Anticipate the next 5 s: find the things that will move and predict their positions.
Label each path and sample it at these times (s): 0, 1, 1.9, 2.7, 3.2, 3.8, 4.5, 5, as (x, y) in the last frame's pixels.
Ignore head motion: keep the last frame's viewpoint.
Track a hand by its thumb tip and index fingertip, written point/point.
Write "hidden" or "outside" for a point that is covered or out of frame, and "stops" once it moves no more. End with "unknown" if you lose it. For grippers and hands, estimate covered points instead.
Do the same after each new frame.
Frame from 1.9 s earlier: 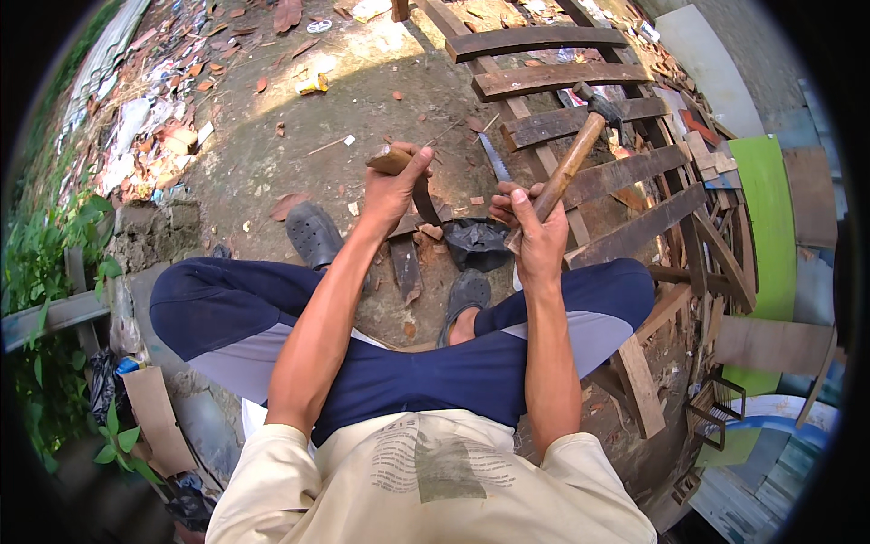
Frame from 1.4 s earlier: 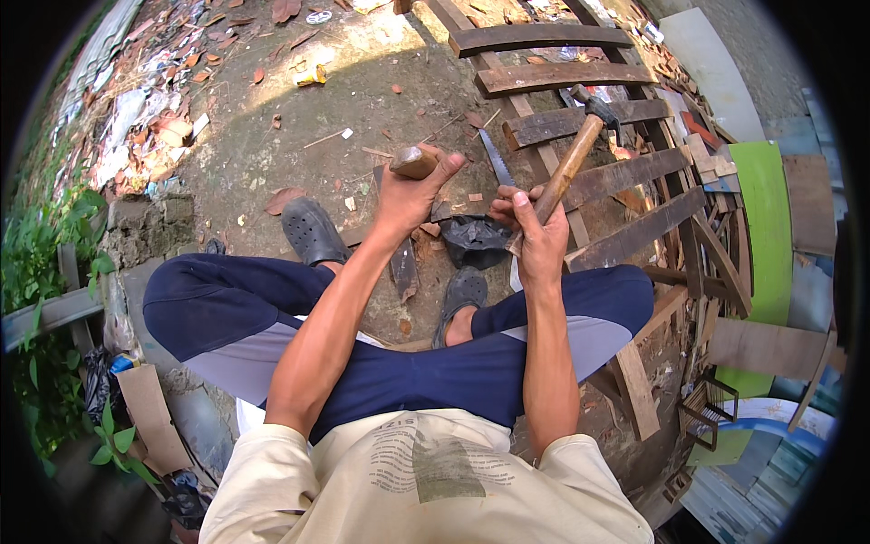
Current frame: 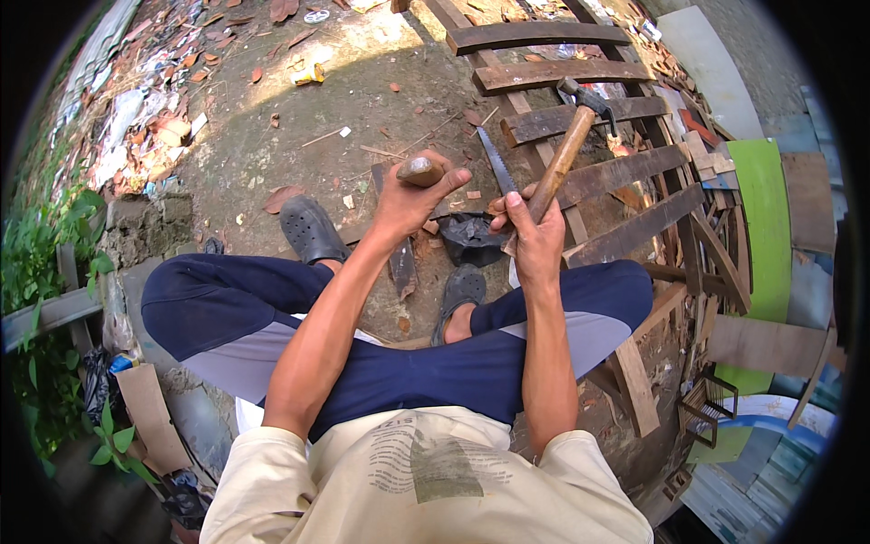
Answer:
claw hammer with wooden handle: (565, 154) (506, 238) (517, 268) (504, 269) (515, 282) (504, 271) stops
machete with wooden handle: (420, 174) (441, 203) (450, 215) (449, 217) (440, 212) (438, 204) (439, 203) (442, 210)
left hand: (469, 173)/(452, 184) (482, 211)/(465, 210) (484, 233)/(478, 215) (476, 232)/(476, 214) (467, 232)/(466, 213) (468, 224)/(468, 203) (468, 223)/(466, 206) (472, 231)/(472, 213)
right hand: (515, 193)/(520, 194) (491, 314)/(508, 290) (498, 338)/(518, 307) (495, 338)/(515, 310) (496, 343)/(512, 319) stops

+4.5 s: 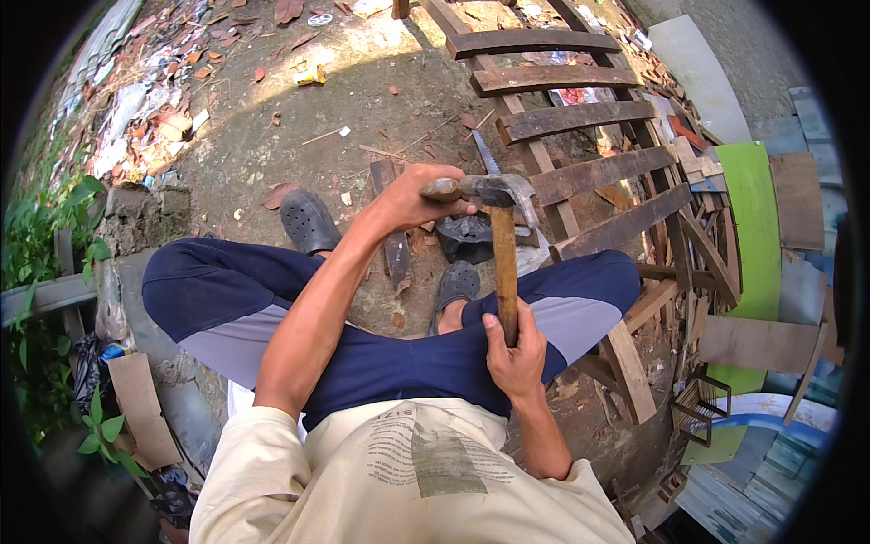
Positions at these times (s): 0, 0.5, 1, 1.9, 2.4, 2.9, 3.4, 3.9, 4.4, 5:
claw hammer with wooden handle: (504, 249) (500, 250) (542, 268) (509, 257) (540, 270) (550, 256) (545, 256) (525, 248) (529, 244) (534, 240)
machete with wooden handle: (439, 190) (442, 197) (455, 205) (454, 206) (449, 203) (394, 174) (438, 199) (407, 166) (432, 161) (422, 157)
left hand: (466, 210)/(465, 194) (470, 217)/(471, 201) (474, 226)/(479, 209) (471, 227)/(478, 208) (459, 221)/(470, 203) (412, 156)/(401, 158) (445, 165)/(434, 174) (432, 139)/(423, 149) (460, 158)/(440, 140) (457, 151)/(437, 156)
right hand: (489, 315)/(503, 295) (492, 317)/(506, 296) (504, 327)/(516, 310) (498, 327)/(507, 317) (495, 324)/(504, 317) (517, 312)/(518, 310) (513, 313)/(513, 311) (501, 308)/(502, 306) unknown

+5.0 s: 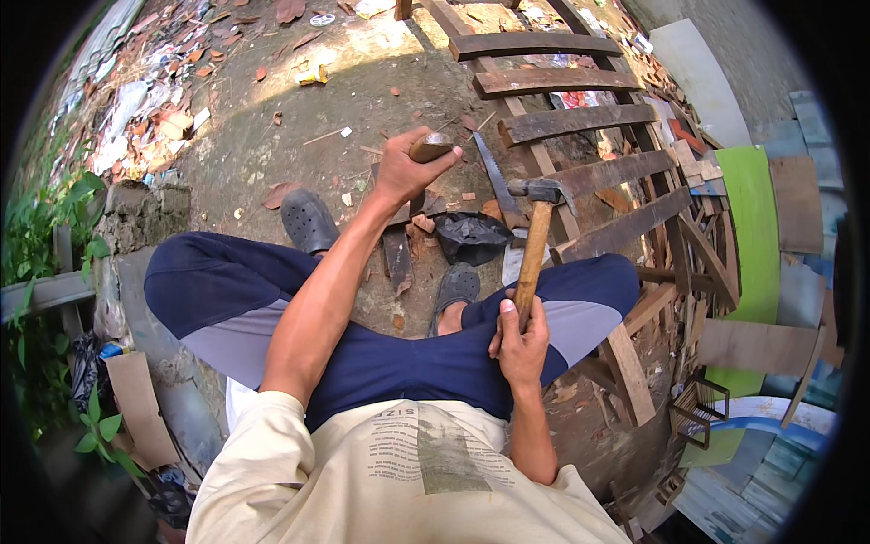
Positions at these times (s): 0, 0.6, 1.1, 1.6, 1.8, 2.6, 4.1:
claw hammer with wooden handle: (536, 242) (531, 240) (493, 261) (508, 276) (511, 259) (525, 255) (520, 252)
machete with wooden handle: (424, 158) (444, 189) (443, 202) (437, 203) (434, 202) (410, 172) (424, 177)
left hand: (459, 153)/(439, 158) (470, 197)/(461, 185) (465, 211)/(463, 198) (457, 215)/(457, 200) (454, 211)/(452, 197) (434, 157)/(421, 166) (457, 176)/(440, 180)
right hand: (506, 301)/(506, 299) (501, 305)/(504, 301) (488, 331)/(500, 310) (488, 336)/(504, 317) (496, 327)/(506, 315) (499, 319)/(508, 310) (495, 317)/(500, 312)

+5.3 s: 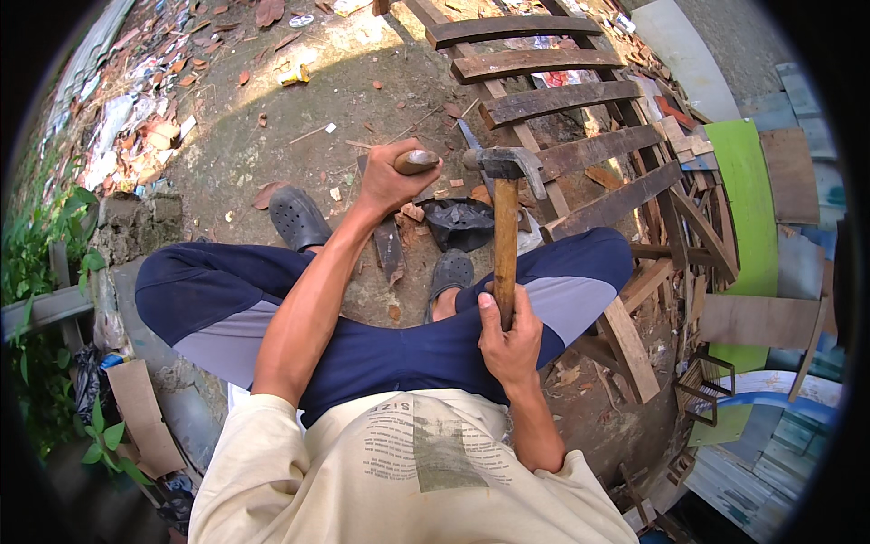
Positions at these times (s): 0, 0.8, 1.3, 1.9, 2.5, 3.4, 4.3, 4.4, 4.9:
claw hammer with wooden handle: (506, 226) (451, 216) (455, 218) (451, 218) (453, 223) (464, 203) (482, 209) (433, 209) (446, 201)
machete with wooden handle: (409, 165) (406, 172) (406, 174) (405, 176) (403, 176) (399, 175) (400, 172) (386, 173) (389, 168)
left hand: (441, 163)/(427, 166) (433, 180)/(432, 164) (433, 183)/(430, 166) (433, 186)/(428, 173) (431, 182)/(427, 171) (424, 179)/(418, 169) (419, 179)/(412, 167) (413, 174)/(406, 165) (412, 173)/(404, 165)
right hand: (486, 297)/(493, 290) (466, 295)/(477, 273) (464, 293)/(474, 279) (463, 290)/(474, 286) (464, 293)/(475, 290) (463, 285)/(475, 288) (449, 279)/(466, 284) (445, 275)/(461, 278) (455, 274)/(470, 276)

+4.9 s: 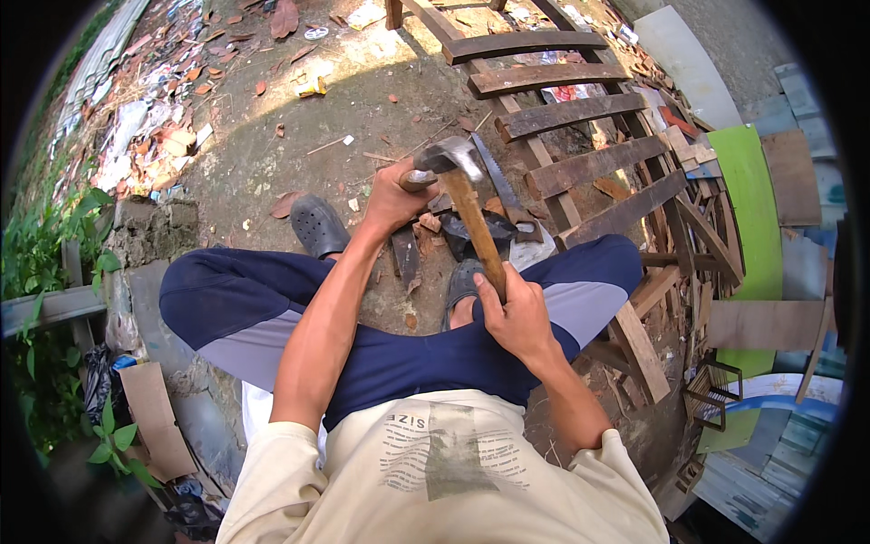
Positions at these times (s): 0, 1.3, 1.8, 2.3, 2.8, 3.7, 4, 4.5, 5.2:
claw hammer with wooden handle: (470, 212) (515, 217) (496, 211) (473, 216) (519, 212) (509, 226) (508, 226) (481, 233) (519, 209)
machete with wooden handle: (412, 181) (432, 180) (427, 177) (417, 177) (344, 194) (426, 198) (430, 194) (423, 202) (399, 172)
left hand: (434, 186)/(426, 177) (456, 188)/(445, 187) (454, 182)/(443, 179) (444, 181)/(434, 182) (317, 164)/(316, 169) (453, 193)/(443, 198) (452, 198)/(446, 193) (446, 206)/(445, 191) (413, 137)/(407, 149)
right hand: (479, 280)/(492, 282) (494, 277)/(503, 285) (494, 280)/(502, 282) (484, 276)/(497, 278) (505, 265)/(510, 282) (500, 291)/(507, 301) (498, 294)/(508, 299) (487, 300)/(501, 301) (496, 268)/(505, 275)

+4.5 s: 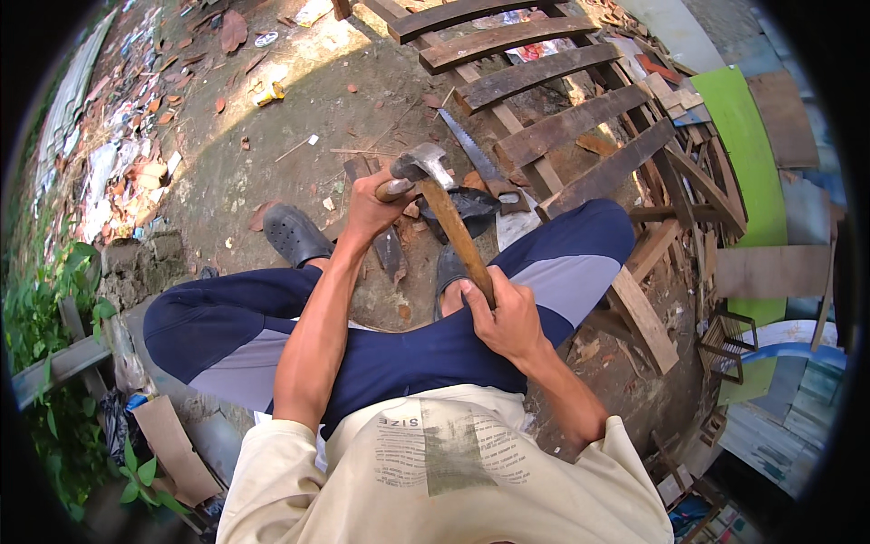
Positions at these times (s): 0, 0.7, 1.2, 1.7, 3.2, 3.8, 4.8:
claw hammer with wooden handle: (449, 218) (489, 184) (490, 87) (556, 113) (516, 112) (517, 117) (522, 115)
machete with wooden handle: (389, 192) (355, 166) (435, 179) (469, 174) (455, 185) stops
dark notched wooden plank: (336, 228) (336, 228) (336, 228) (336, 228) (336, 228) (336, 228) (296, 162)
left hand: (414, 191)/(410, 175) (362, 127)/(360, 140) (485, 120)/(462, 136) (391, 184)/(372, 172) (381, 177)/(386, 174) (362, 161)/(361, 162) (379, 204)/(358, 191)
right hand: (464, 288)/(480, 287) (471, 252)/(484, 256) (437, 174)/(457, 146) (473, 166)/(495, 152) (456, 181)/(479, 162) stops

